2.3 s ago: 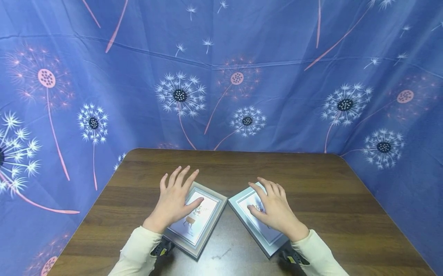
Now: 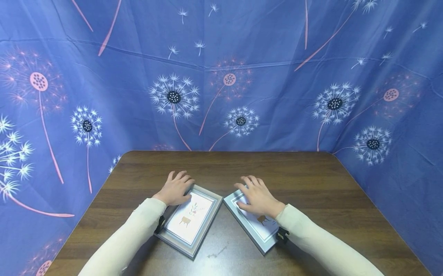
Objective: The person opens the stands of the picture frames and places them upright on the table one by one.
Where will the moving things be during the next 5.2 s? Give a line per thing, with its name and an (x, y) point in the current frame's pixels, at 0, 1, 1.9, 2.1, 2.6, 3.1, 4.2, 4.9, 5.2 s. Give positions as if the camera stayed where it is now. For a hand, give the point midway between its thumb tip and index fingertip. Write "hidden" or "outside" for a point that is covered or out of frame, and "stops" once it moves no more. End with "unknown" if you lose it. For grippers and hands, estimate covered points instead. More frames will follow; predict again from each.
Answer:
silver-gray picture frame: (188, 220) (188, 220) (186, 218) (187, 217) (187, 212) (189, 210) (191, 205) (194, 202) (196, 199)
left hand: (196, 190) (198, 190) (191, 187) (191, 185) (190, 179) (190, 177) (189, 172) stops
right hand: (240, 196) (239, 195) (248, 192) (250, 191) (254, 192) (258, 190) stops

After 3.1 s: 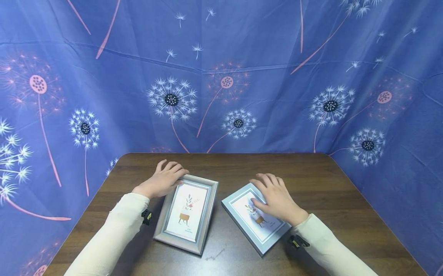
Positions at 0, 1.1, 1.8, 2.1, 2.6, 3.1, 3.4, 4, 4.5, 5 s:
silver-gray picture frame: (187, 212) (189, 207) (192, 203) (194, 200) (196, 195) (196, 189) (197, 190) (199, 192) (200, 193) (204, 195)
left hand: (188, 179) (187, 174) (190, 174) (190, 173) (194, 170) (196, 172) (198, 173) (200, 175) (202, 175) (204, 176)
right hand: (256, 192) (257, 189) (258, 189) (257, 189) (255, 188) (251, 188) (248, 189) (242, 190) (234, 190) (225, 190)

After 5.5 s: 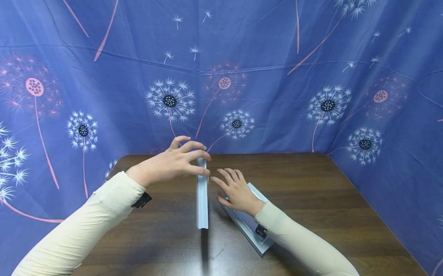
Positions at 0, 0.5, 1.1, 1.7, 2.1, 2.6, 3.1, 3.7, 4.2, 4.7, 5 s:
right hand: (218, 189) (214, 187) (215, 187) (218, 188) (220, 189) (221, 190) (223, 191) (226, 193) (228, 192) stops

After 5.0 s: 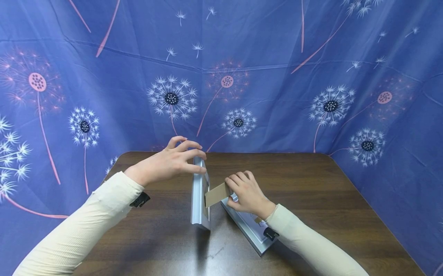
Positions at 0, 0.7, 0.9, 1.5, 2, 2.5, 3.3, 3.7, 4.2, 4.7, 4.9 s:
left hand: (199, 172) (200, 172) (200, 173) (200, 172) (198, 171) (198, 170) (195, 166) (194, 165) (195, 167) (194, 165) (193, 164)
right hand: (232, 191) (233, 188) (233, 188) (236, 186) (241, 186) (250, 186) (259, 186) stops

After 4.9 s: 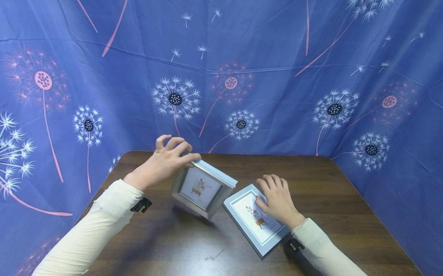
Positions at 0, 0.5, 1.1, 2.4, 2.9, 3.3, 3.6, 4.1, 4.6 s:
silver-gray picture frame: (201, 189) (202, 187) (203, 186) (207, 183) stops
right hand: (262, 191) (264, 191) (264, 191) (260, 188) (256, 189) (249, 193) (244, 195) (237, 198) (235, 198)

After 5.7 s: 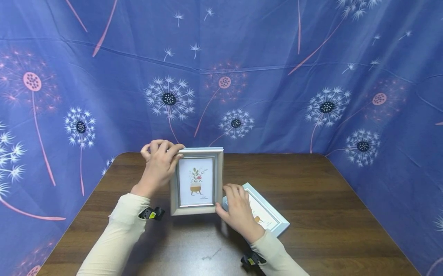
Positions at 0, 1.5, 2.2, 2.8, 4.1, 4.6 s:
silver-gray picture frame: (197, 182) (181, 188) (174, 192) (171, 193) (170, 198) (169, 199)
left hand: (186, 152) (171, 158) (163, 162) (161, 164) (159, 170) (157, 173)
right hand: (223, 198) (207, 204) (199, 209) (197, 211) (196, 215) (195, 217)

